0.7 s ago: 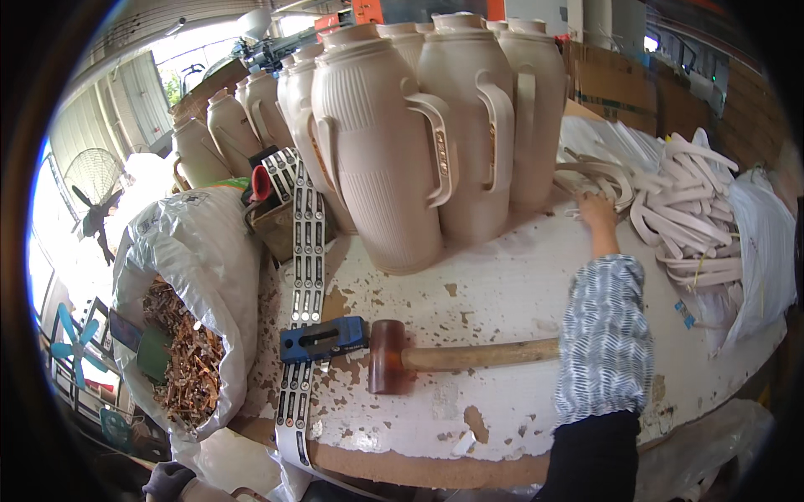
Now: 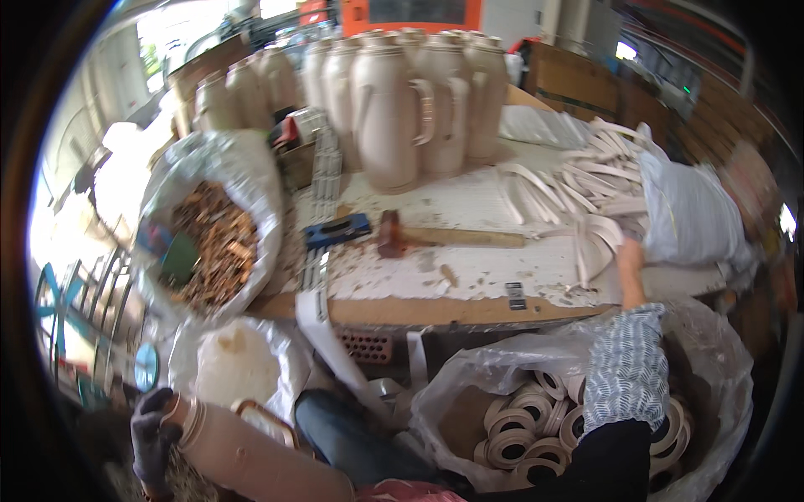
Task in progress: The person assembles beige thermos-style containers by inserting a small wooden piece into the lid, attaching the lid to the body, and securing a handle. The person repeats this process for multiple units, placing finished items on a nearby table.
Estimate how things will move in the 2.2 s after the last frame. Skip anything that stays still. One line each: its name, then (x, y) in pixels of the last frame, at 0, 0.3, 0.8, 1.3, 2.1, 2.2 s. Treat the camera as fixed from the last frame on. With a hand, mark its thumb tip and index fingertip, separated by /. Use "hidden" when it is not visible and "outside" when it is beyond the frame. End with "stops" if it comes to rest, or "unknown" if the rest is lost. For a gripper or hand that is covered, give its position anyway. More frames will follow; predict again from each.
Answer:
beige thermos body: (251, 458) (231, 494) outside outside outside outside
beige U-shaped plastic handle: (601, 233) (619, 123) (221, 377) (204, 432) (198, 436) (197, 435)
left hand: (180, 431)/(166, 411) outside outside outside outside/(249, 498) outside/(248, 494)
right hand: (621, 244)/(625, 244) (642, 186)/(639, 179) (275, 432)/(260, 415) (295, 492)/(281, 474) (285, 465)/(272, 461) (281, 465)/(270, 458)

